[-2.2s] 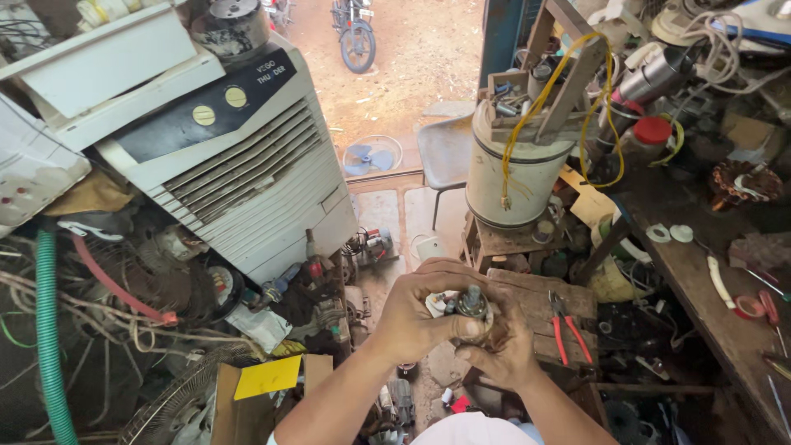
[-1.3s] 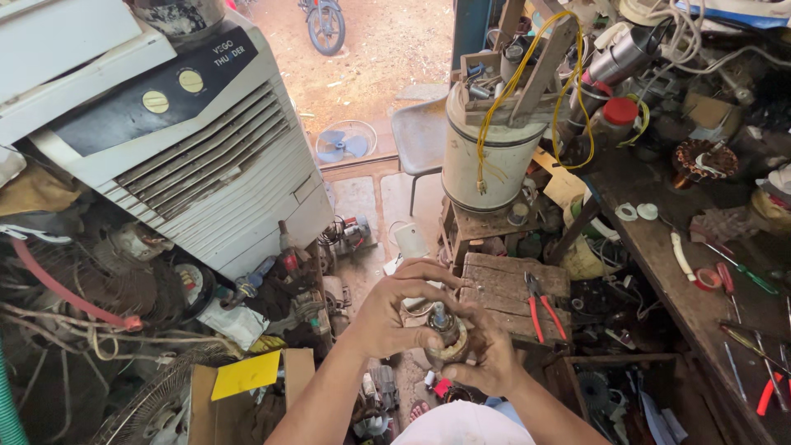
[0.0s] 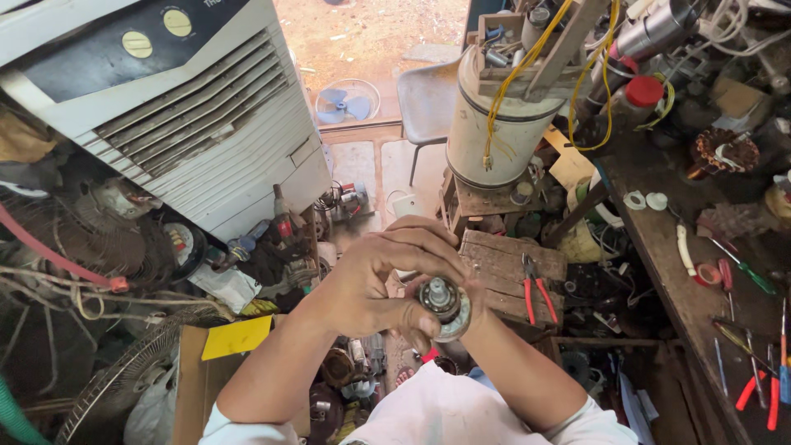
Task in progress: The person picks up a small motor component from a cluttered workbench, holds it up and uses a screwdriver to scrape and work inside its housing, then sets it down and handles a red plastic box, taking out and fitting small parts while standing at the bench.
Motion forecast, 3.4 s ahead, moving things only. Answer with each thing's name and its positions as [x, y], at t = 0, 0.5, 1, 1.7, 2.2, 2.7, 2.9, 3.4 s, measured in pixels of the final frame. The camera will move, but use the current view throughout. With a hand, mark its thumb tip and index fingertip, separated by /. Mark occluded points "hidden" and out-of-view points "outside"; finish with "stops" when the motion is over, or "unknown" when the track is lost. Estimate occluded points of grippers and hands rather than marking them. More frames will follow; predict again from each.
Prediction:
metal motor rotor with shaft and bearings: [442, 305] [447, 281] [473, 286] [479, 299] [485, 298] [480, 313] [483, 314] [494, 328]
left hand: [435, 330]/[456, 278] [453, 317]/[462, 261] [466, 307]/[464, 256] [458, 328]/[448, 302] [468, 321]/[456, 293] [472, 330]/[469, 295] [472, 330]/[472, 298] [456, 349]/[452, 305]
right hand: [441, 303]/[408, 262] [456, 334]/[511, 271] [455, 302]/[473, 261] [480, 300]/[491, 281] [505, 290]/[491, 283] [511, 298]/[480, 299] [512, 299]/[481, 302] [527, 311]/[508, 313]

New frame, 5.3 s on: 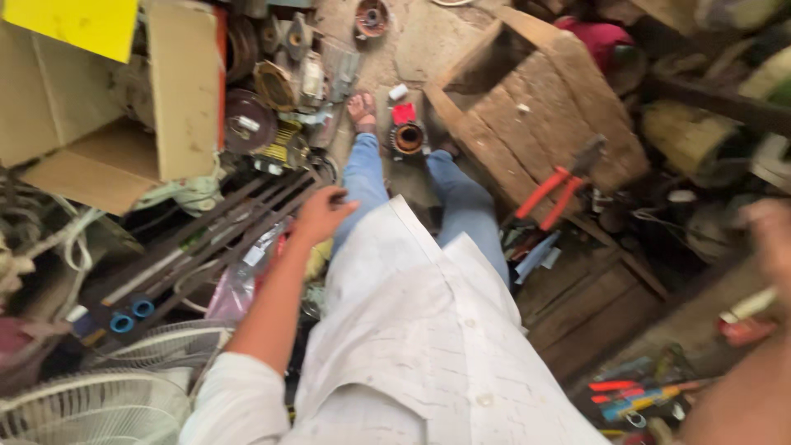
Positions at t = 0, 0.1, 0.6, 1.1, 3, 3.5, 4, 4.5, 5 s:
round rusty blue motor end cover with long bolts: [372, 17] [372, 17] [372, 17] [372, 17] [347, 73] [331, 46] [298, 22] [335, 95] [282, 78]
red-handled screwdriver: hidden hidden hidden hidden hidden hidden outside [155, 385] [518, 422]
left hand: [360, 205]/[347, 192] [374, 189]/[362, 177] [401, 125]/[401, 121] [348, 125]/[359, 118] [285, 145]/[425, 125] [158, 170]/[382, 114] [87, 132]/[278, 43] [208, 133]/[308, 84] [102, 285]/[130, 56]
right hand: [709, 232]/[753, 203] [567, 221]/[587, 185] [348, 70]/[357, 61] [353, 34]/[356, 32] unknown

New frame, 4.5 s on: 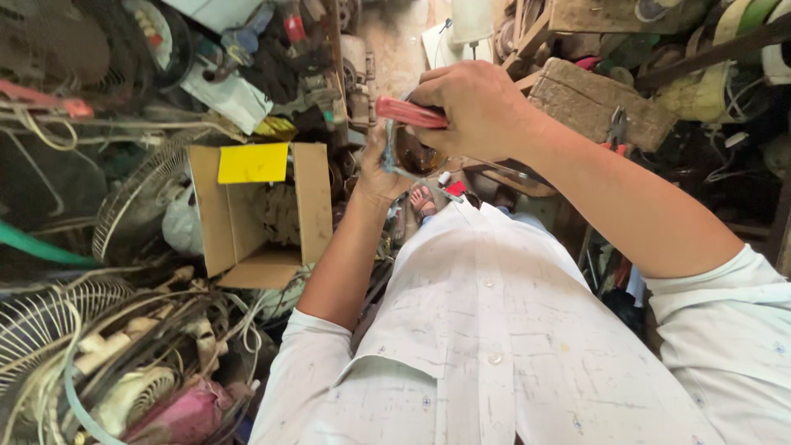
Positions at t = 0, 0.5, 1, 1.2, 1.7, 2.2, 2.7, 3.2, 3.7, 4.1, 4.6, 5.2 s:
round rusty blue motor end cover with long bolts: [414, 148] [378, 130] [374, 119] [381, 129] [375, 127] [386, 109] [378, 124] [356, 135] [359, 135] [377, 146] [380, 145] [366, 135]
red-handled screwdriver: [426, 120] [629, 107] [469, 178] [459, 183] [452, 183] [495, 167] [497, 200] [471, 195] [485, 226] [453, 143] [465, 154] [485, 150]
left hand: [371, 131]/[413, 99] [356, 177]/[354, 68] [346, 172]/[356, 52] [359, 183]/[367, 63] [341, 165]/[364, 65] [322, 132]/[387, 65] [329, 151]/[385, 76] [303, 180]/[357, 80] [314, 173]/[370, 89] [342, 179]/[381, 96] [346, 182]/[378, 102] [284, 146]/[386, 96]
right hand: [420, 134]/[425, 113] [635, 120]/[632, 103] [443, 190]/[440, 174] [443, 194]/[439, 179] [441, 193]/[436, 171] [474, 173]/[479, 160] [464, 199]/[471, 187] [448, 196]/[456, 186] [450, 218]/[459, 205] [432, 151]/[428, 134] [427, 156]/[426, 141] [462, 151]/[470, 138]

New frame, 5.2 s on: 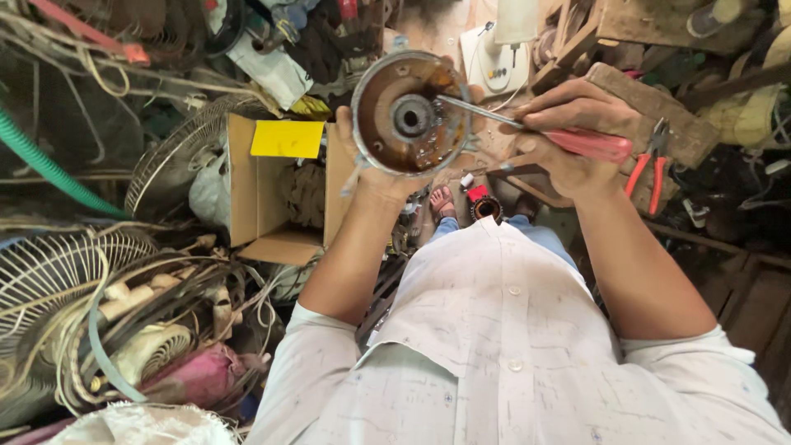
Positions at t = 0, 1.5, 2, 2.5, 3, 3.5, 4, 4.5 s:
round rusty blue motor end cover with long bolts: [412, 114] [409, 108] [410, 122] [444, 113] [476, 114] [402, 90] [410, 105] [408, 104]
red-handled screwdriver: [544, 133] [498, 132] [506, 84] [598, 141] [534, 158] [624, 103] [529, 90] [514, 64]
left hand: [336, 109]/[445, 69] [356, 107]/[410, 81] [365, 129]/[421, 86] [454, 150]/[433, 54] [484, 148]/[467, 68] [350, 87]/[406, 54] [345, 92]/[423, 71] [339, 94]/[426, 69]
right hand: [519, 133]/[530, 120] [475, 147]/[476, 125] [487, 108]/[489, 88] [549, 130]/[559, 127] [506, 155]/[517, 141] [581, 111]/[591, 93] [499, 111]/[500, 96] [501, 71]/[501, 62]

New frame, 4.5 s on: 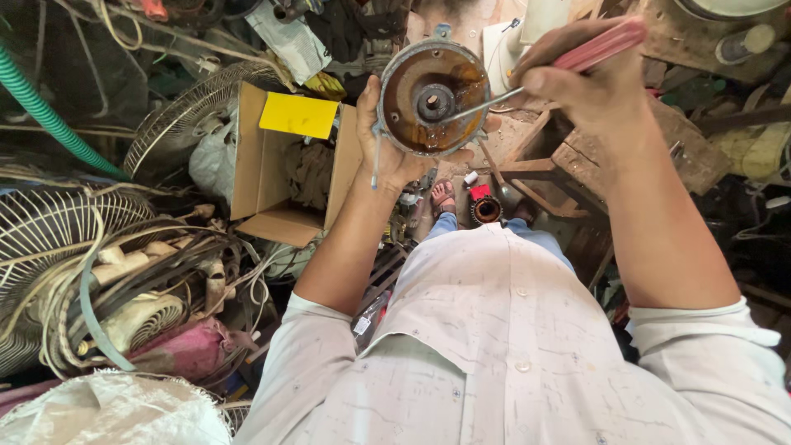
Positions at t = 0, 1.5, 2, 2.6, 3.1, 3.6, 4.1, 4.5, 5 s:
round rusty blue motor end cover with long bolts: [434, 98] [447, 102] [433, 100] [430, 99] [410, 69] [425, 77] [455, 111] [433, 93] [439, 104]
red-handled screwdriver: [550, 72] [535, 113] [543, 142] [527, 159] [549, 163] [534, 182] [558, 118] [518, 157] [577, 132]
left hand: [365, 79]/[456, 63] [396, 115]/[436, 57] [397, 131]/[423, 43] [405, 149]/[415, 39] [345, 92]/[395, 30] [363, 95]/[427, 37] [410, 78]/[467, 81] [392, 81]/[438, 64] [406, 112]/[443, 57]
right hand: [537, 77]/[536, 67] [507, 130]/[510, 112] [505, 146]/[512, 131] [492, 171]/[497, 155] [510, 150]/[519, 147] [515, 163]/[528, 157] [528, 131]/[530, 116] [503, 151]/[505, 140] [520, 130]/[524, 121]

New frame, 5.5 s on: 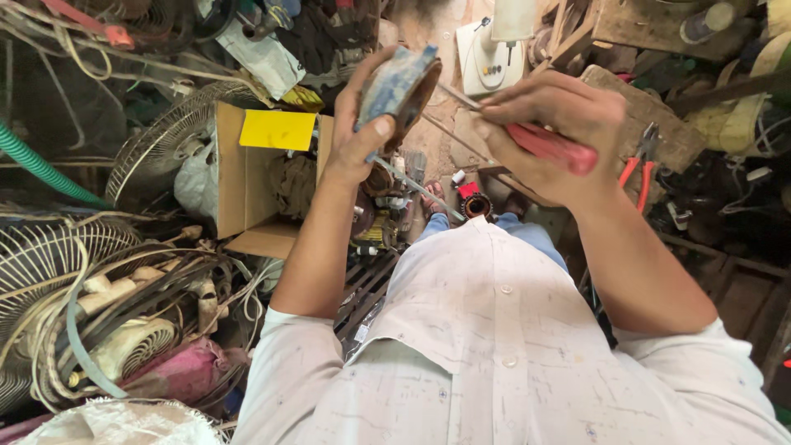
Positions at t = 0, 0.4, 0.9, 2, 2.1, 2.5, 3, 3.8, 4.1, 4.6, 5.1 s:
round rusty blue motor end cover with long bolts: [400, 96] [421, 93] [437, 139] [373, 193] [372, 194] [366, 195] [357, 195] [358, 195] [358, 195] [358, 195] hidden
red-handled screwdriver: [517, 130] [606, 91] [504, 164] [488, 224] [495, 230] [496, 242] [504, 223] hidden hidden hidden hidden
blue finned motor body with red terminal box: [475, 203] [475, 203] [475, 203] [475, 203] [475, 203] [475, 203] [475, 203] [473, 203] [473, 201] [451, 178] [483, 123]
left hand: [385, 127]/[395, 53] [443, 125]/[395, 40] [405, 133]/[438, 128] [355, 179]/[378, 184] [352, 183]/[373, 189] [344, 196]/[354, 200] [363, 201]/[355, 220] [388, 333]/[390, 338] [387, 296]/[389, 302] [441, 212]/[406, 168] [471, 187]/[419, 78]
right hand: [481, 117]/[489, 111] [569, 96]/[559, 75] [482, 164]/[490, 143] [479, 233]/[477, 231] [485, 239]/[482, 237] [484, 249]/[485, 248] [485, 224]/[487, 226] [462, 181]/[471, 197] [467, 189]/[476, 192] [490, 182]/[461, 169] [553, 140]/[515, 107]

